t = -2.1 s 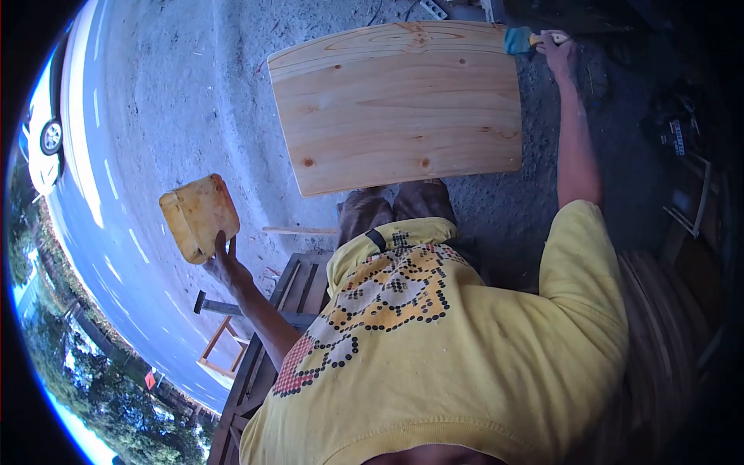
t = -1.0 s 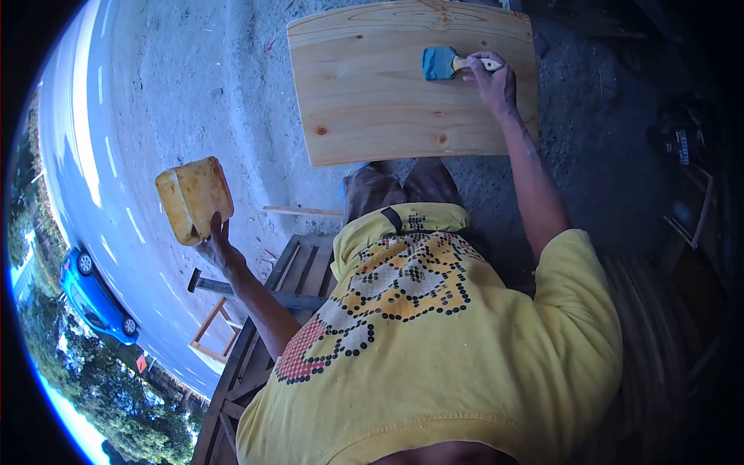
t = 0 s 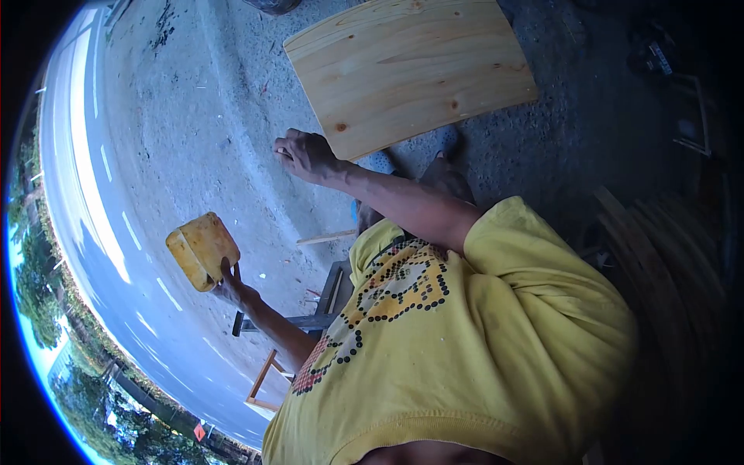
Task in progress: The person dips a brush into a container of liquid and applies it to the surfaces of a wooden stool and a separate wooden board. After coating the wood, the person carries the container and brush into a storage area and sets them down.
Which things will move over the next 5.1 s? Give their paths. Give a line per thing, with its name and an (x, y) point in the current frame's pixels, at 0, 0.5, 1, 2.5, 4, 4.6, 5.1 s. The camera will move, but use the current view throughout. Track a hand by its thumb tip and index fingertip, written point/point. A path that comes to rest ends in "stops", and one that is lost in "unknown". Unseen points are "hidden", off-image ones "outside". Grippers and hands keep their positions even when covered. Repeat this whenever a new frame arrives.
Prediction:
yellow cut-open plastic container: (203, 250) (228, 243) (346, 226) (492, 192) (663, 51) hidden hidden
teal paintbrush with wooden handle: (282, 151) (503, 81) (625, 115) (573, 92) (685, 101) hidden hidden
left hand: (224, 259)/(204, 265) (256, 253)/(225, 263) (382, 234)/(334, 253) (509, 187)/(494, 207) (666, 62)/(660, 43) unknown
right hand: (280, 158)/(282, 152) (517, 72)/(512, 71) (635, 113)/(632, 112) (582, 90)/(580, 89) (685, 97)/(686, 97) (686, 92)/(687, 94) unknown

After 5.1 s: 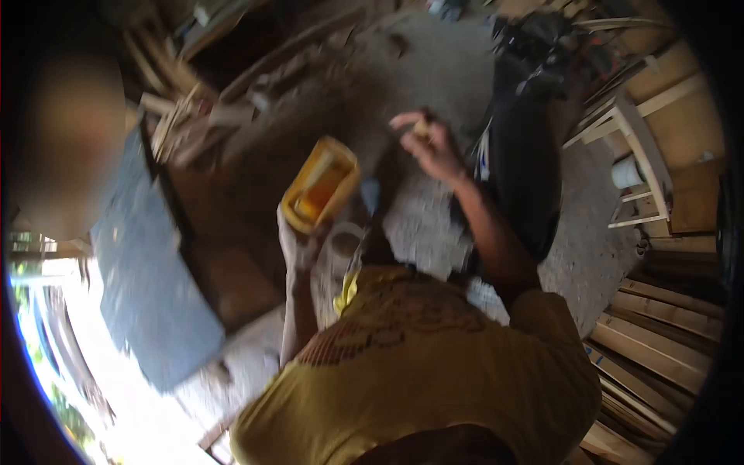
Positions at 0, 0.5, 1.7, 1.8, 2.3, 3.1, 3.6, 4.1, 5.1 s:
yellow cut-open plastic container: (320, 186) outside outside outside outside outside outside stops
teal paintbrush with wooden handle: (421, 128) hidden outside outside hidden hidden hidden outside outside
left hand: (333, 214)/(302, 192) (357, 3)/outside outside outside outside outside stops
right hand: (400, 142)/(397, 126) outside outside outside outside outside outside stops

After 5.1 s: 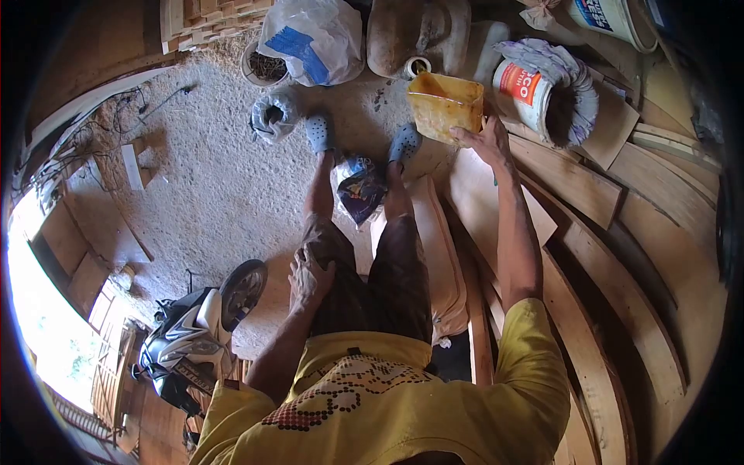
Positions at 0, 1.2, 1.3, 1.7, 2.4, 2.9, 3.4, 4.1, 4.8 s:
yellow cut-open plastic container: (446, 108) (448, 107) (448, 106) (448, 105) (450, 104) (450, 101) (450, 96) (448, 98) (458, 154)
left hand: (332, 264)/(304, 246) (331, 264)/(303, 245) (331, 264)/(303, 245) (331, 264)/(302, 245) (330, 263)/(301, 244) (330, 264)/(301, 245) (328, 264)/(300, 245) (327, 250)/(300, 233) outside
right hand: (453, 132)/(475, 102) (457, 126)/(483, 102) (458, 126)/(485, 102) (458, 123)/(482, 95) (462, 118)/(486, 86) (459, 112)/(491, 85) (457, 98)/(485, 77) (454, 101)/(487, 79) (452, 186)/(479, 163)

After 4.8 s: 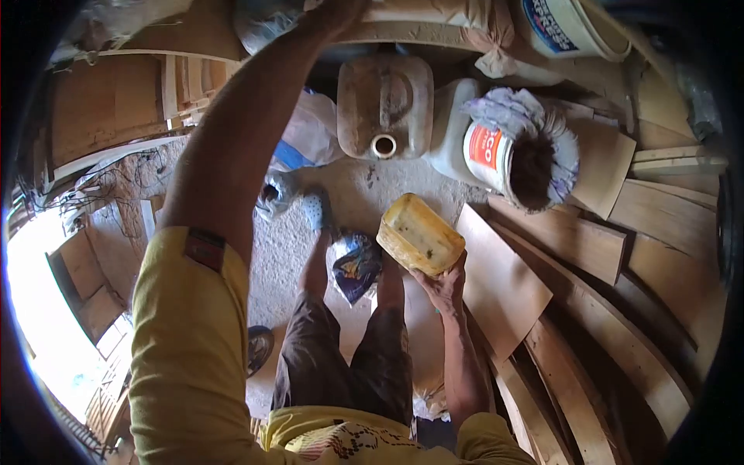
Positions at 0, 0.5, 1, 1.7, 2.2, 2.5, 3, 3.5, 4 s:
yellow cut-open plastic container: (420, 235) (457, 258) (457, 257) (466, 257) (462, 259) (464, 260) (473, 265) (459, 208) (401, 75)
teal paintbrush with wooden handle: hidden hidden hidden (459, 323) (456, 324) (455, 325) (457, 326) (439, 290) (414, 184)
left hand: outside (394, 152)/(378, 121) (390, 160)/(387, 130) (393, 161)/(403, 133) (392, 148)/(391, 141) (384, 158)/(384, 149) (385, 152)/(394, 145) (390, 154)/(397, 149) (389, 153)/(385, 138)
right hand: (413, 270)/(445, 242) (446, 293)/(482, 265) (447, 291)/(482, 265) (453, 295)/(488, 270) (451, 296)/(484, 267) (456, 295)/(491, 272) (458, 297)/(498, 272) (437, 238)/(487, 216) (397, 113)/(441, 96)

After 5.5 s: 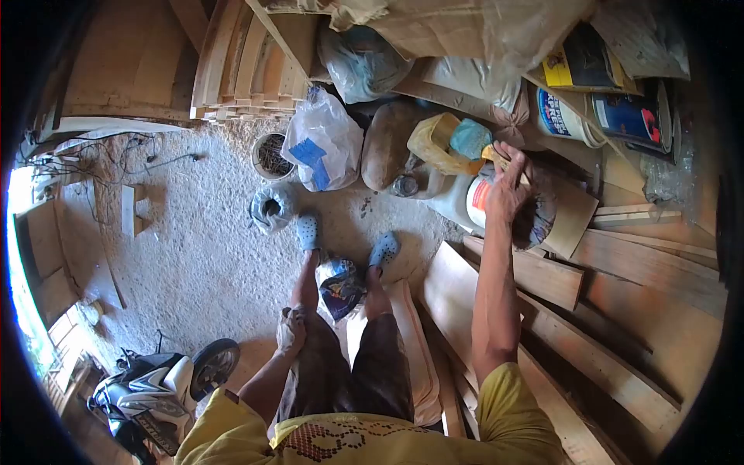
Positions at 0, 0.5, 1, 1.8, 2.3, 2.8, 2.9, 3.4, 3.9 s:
yellow cut-open plastic container: (443, 144) (443, 144) (443, 144) (426, 141) hidden hidden hidden hidden hidden
teal paintbrush with wooden handle: (487, 150) (489, 139) (457, 147) (454, 154) hidden hidden hidden hidden hidden
left hand: (301, 319)/(298, 312) (298, 319)/(296, 314) (297, 318)/(295, 313) (297, 319)/(294, 313) (293, 317)/(291, 315) (304, 331)/(300, 322) (291, 362)/(294, 351) (242, 380)/(258, 369) (203, 387)/(215, 379)
right hand: (521, 151)/(507, 144) (515, 141)/(504, 138) (458, 134)/(467, 142) (446, 173)/(481, 161) (437, 52)/(455, 40) (387, 284)/(406, 254) (397, 325)/(396, 300) (351, 310)/(347, 278) (153, 312)/(153, 294)

